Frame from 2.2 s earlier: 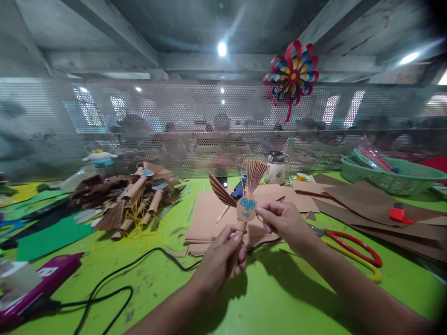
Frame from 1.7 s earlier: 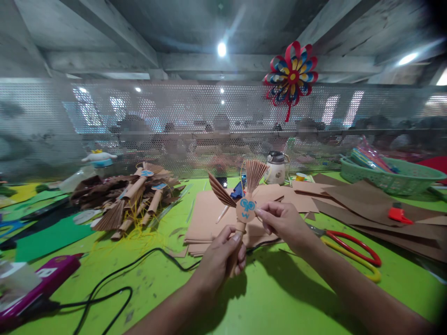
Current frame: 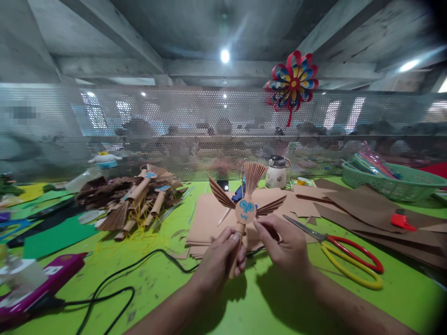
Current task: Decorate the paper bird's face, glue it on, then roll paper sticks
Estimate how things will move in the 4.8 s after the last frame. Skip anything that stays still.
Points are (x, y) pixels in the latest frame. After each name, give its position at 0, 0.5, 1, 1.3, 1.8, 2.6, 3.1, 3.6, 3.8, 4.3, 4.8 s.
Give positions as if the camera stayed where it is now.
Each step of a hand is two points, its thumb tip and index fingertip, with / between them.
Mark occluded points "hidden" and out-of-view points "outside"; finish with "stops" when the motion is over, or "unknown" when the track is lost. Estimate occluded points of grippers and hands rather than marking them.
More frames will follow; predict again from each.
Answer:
brown paper bird with blue face: (244, 211) (236, 208) (244, 213) (247, 214) (246, 213) (239, 215) stops
left hand: (240, 234)/(242, 244) (232, 226)/(239, 234) (237, 233)/(246, 240) (241, 236)/(251, 239) (244, 237)/(249, 236) (246, 239)/(253, 237) (241, 235)/(250, 242) (242, 238)/(251, 247) (241, 237)/(251, 245) (241, 235)/(250, 241) (244, 238)/(250, 241)
right hand: (259, 230)/(255, 225) (243, 239)/(236, 236) (253, 227)/(248, 227) (260, 223)/(254, 231) (245, 247)/(237, 237) (246, 250)/(238, 242) (259, 240)/(253, 218) (249, 249)/(244, 220) (251, 251)/(245, 221) (248, 253)/(243, 223) (247, 253)/(244, 224)

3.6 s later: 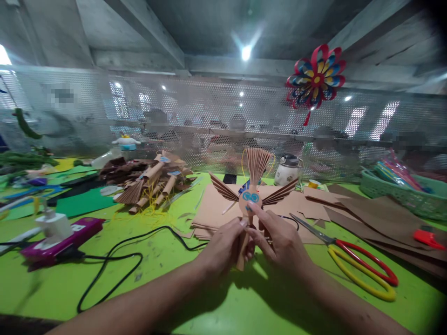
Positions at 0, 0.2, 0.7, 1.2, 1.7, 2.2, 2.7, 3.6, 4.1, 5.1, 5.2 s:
brown paper bird with blue face: (250, 201) (250, 200) (247, 198) (248, 199) (248, 201) (242, 197) (238, 194) (236, 191) (236, 193) (230, 187) (220, 178)
left hand: (246, 221)/(255, 231) (246, 219)/(254, 230) (245, 217)/(254, 226) (249, 220)/(254, 226) (246, 219)/(252, 229) (242, 215)/(248, 223) (239, 212)/(246, 221) (237, 208)/(243, 216) (232, 208)/(245, 214) (237, 206)/(240, 210) (227, 197)/(230, 199)
right hand: (252, 233)/(250, 205) (253, 234)/(251, 205) (250, 236)/(249, 207) (250, 237)/(249, 208) (274, 211)/(273, 191) (266, 217)/(259, 208) (256, 225)/(253, 204) (234, 247)/(232, 253) (234, 248)/(237, 255) (237, 260)/(226, 235) (235, 273)/(227, 268)

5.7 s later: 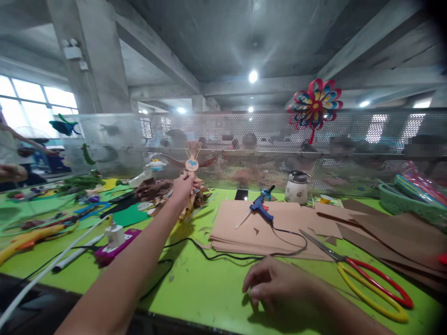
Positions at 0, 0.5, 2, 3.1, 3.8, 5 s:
brown paper bird with blue face: (191, 165) (185, 177) stops
left hand: (195, 177)/(198, 180) (190, 183)/(187, 183) (226, 207)/(228, 209) (228, 217)/(228, 220) stops
right hand: (255, 299)/(246, 296) (252, 295)/(245, 294) (252, 290)/(247, 293) (251, 289)/(249, 291) (251, 290)/(249, 288) (250, 286)/(247, 282)

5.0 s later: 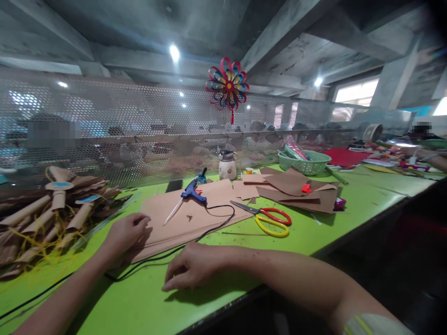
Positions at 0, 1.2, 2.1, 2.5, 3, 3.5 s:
long tan paper strip: hidden (286, 183) (284, 179) (268, 164) (266, 155) (216, 199)
left hand: (150, 219)/(149, 222) (149, 222)/(151, 226) (148, 223)/(150, 227) (148, 224)/(149, 226) (143, 214)/(144, 216) (166, 217)/(179, 211)
right hand: (167, 293)/(168, 288) (246, 176)/(249, 172) (258, 165)/(261, 167) (259, 142)/(262, 145) (240, 129)/(241, 135) (175, 223)/(181, 227)

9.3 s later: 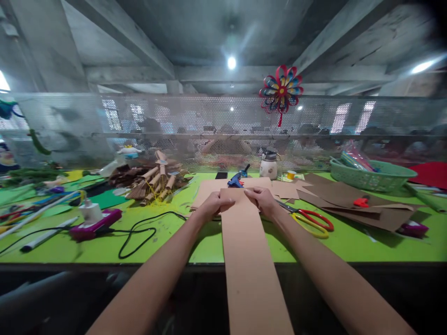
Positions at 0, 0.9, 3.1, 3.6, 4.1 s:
long tan paper strip: (250, 261) (247, 263) (256, 273) stops
right hand: (245, 192)/(244, 195) (244, 201)/(241, 197) (241, 203)/(236, 199) (247, 198)/(251, 199) (243, 200)/(241, 197)

